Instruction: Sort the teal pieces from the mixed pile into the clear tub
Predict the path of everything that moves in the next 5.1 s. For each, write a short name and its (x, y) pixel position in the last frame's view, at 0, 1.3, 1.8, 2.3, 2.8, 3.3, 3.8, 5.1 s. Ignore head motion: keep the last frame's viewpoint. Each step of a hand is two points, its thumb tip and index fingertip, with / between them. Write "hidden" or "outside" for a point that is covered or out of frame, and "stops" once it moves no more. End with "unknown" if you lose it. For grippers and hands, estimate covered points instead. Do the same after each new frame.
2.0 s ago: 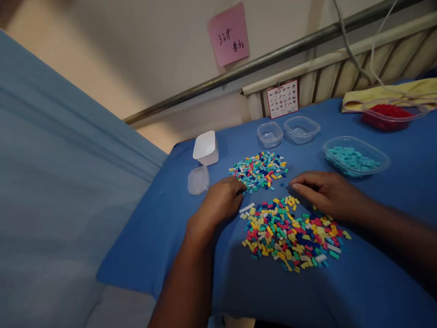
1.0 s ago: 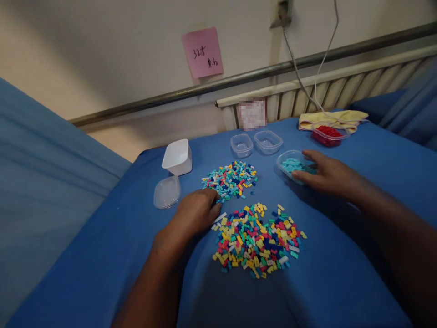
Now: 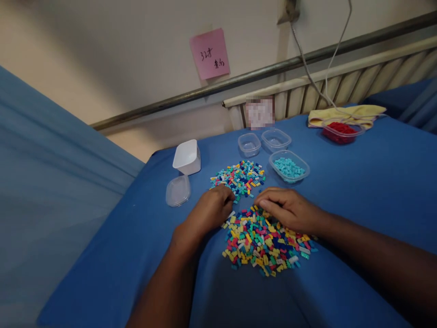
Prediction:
left hand: (227, 203)/(233, 204) (233, 205)/(235, 206) (247, 198)/(247, 202) (252, 184)/(255, 184) (252, 174)/(257, 173) (247, 190)/(261, 187) (244, 188)/(258, 180) (230, 200)/(247, 193)
right hand: (261, 205)/(256, 213) (260, 198)/(259, 205) (261, 198)/(259, 204) (261, 197)/(262, 205) (261, 197)/(260, 204) (267, 189)/(257, 184) (270, 189)/(258, 183) (266, 200)/(249, 192)

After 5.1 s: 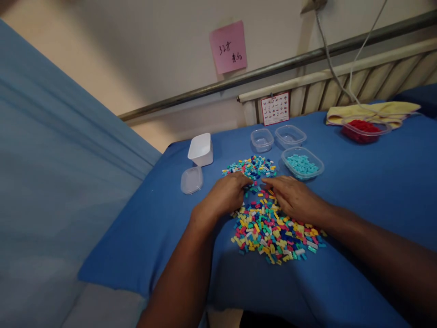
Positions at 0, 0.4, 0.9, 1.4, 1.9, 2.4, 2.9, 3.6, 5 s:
left hand: (239, 190)/(256, 185) (241, 191)/(257, 189) (239, 191)/(256, 187) (240, 194)/(257, 192) (235, 188)/(249, 187) (235, 190)/(244, 188) (236, 188)/(245, 188) (232, 192)/(242, 188) (215, 191)/(224, 189)

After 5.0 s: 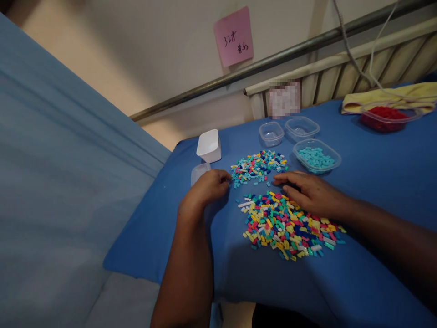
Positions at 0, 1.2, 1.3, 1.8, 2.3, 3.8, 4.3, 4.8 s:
left hand: (225, 185)/(234, 183) (241, 190)/(249, 184) (243, 189)/(251, 184) (239, 189)/(248, 186) (240, 185)/(243, 184) (296, 149)/(308, 148) (298, 144)/(308, 143) (242, 179)/(246, 175)

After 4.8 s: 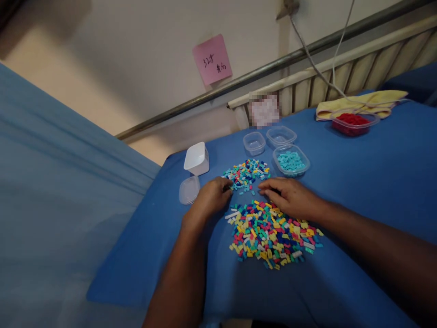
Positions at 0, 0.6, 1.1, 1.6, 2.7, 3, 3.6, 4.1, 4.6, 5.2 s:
left hand: (230, 191)/(234, 186) (231, 206)/(237, 202) (243, 181)/(249, 181) (245, 187)/(255, 184) (247, 194)/(248, 196) (253, 195)/(249, 195) (247, 188)/(252, 187) (246, 183)/(250, 181) (241, 183)/(245, 178) (248, 188)/(257, 180)
right hand: (265, 191)/(256, 192) (265, 193)/(256, 192) (265, 193)/(257, 192) (270, 190)/(256, 180) (271, 191)/(256, 184) (269, 194)/(253, 184) (275, 192)/(257, 179) (275, 191)/(257, 181) (275, 192)/(255, 182) (281, 190)/(264, 174)

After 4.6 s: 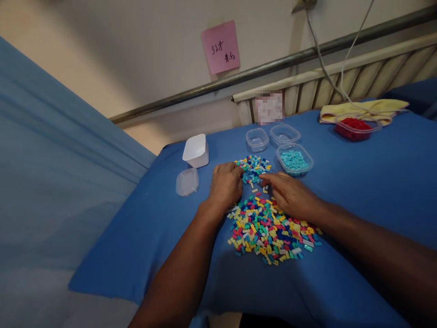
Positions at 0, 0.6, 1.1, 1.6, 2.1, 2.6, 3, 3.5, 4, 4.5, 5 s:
left hand: (240, 178)/(245, 174) (247, 184)/(257, 176) (245, 184)/(255, 175) (240, 187)/(257, 177) (241, 185)/(256, 175) (241, 187)/(256, 177) (241, 190)/(257, 183) (220, 176)/(227, 172) (221, 182)/(226, 181) (221, 190)/(225, 187) (224, 192)/(229, 193)
right hand: (275, 189)/(256, 178) (281, 188)/(266, 171) (278, 194)/(259, 176) (275, 192)/(258, 174) (277, 188)/(262, 173) (276, 189)/(260, 172) (275, 189)/(259, 173) (263, 206)/(249, 189) (270, 192)/(260, 189) (269, 194)/(260, 190) (268, 195)/(260, 192)

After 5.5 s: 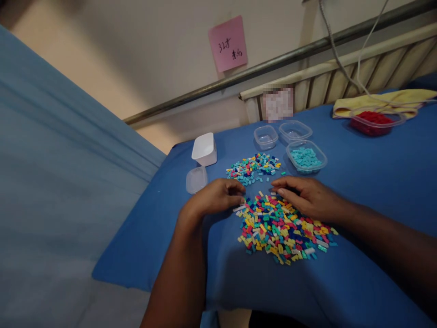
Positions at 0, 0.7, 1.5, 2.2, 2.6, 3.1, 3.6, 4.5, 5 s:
left hand: (243, 199)/(244, 196) (243, 185)/(241, 186) (250, 190)/(251, 180) (242, 187)/(249, 184) (238, 184)/(243, 181) (249, 172)/(248, 168) (294, 146)/(299, 139) (250, 184)/(253, 179) (259, 182)/(260, 174)

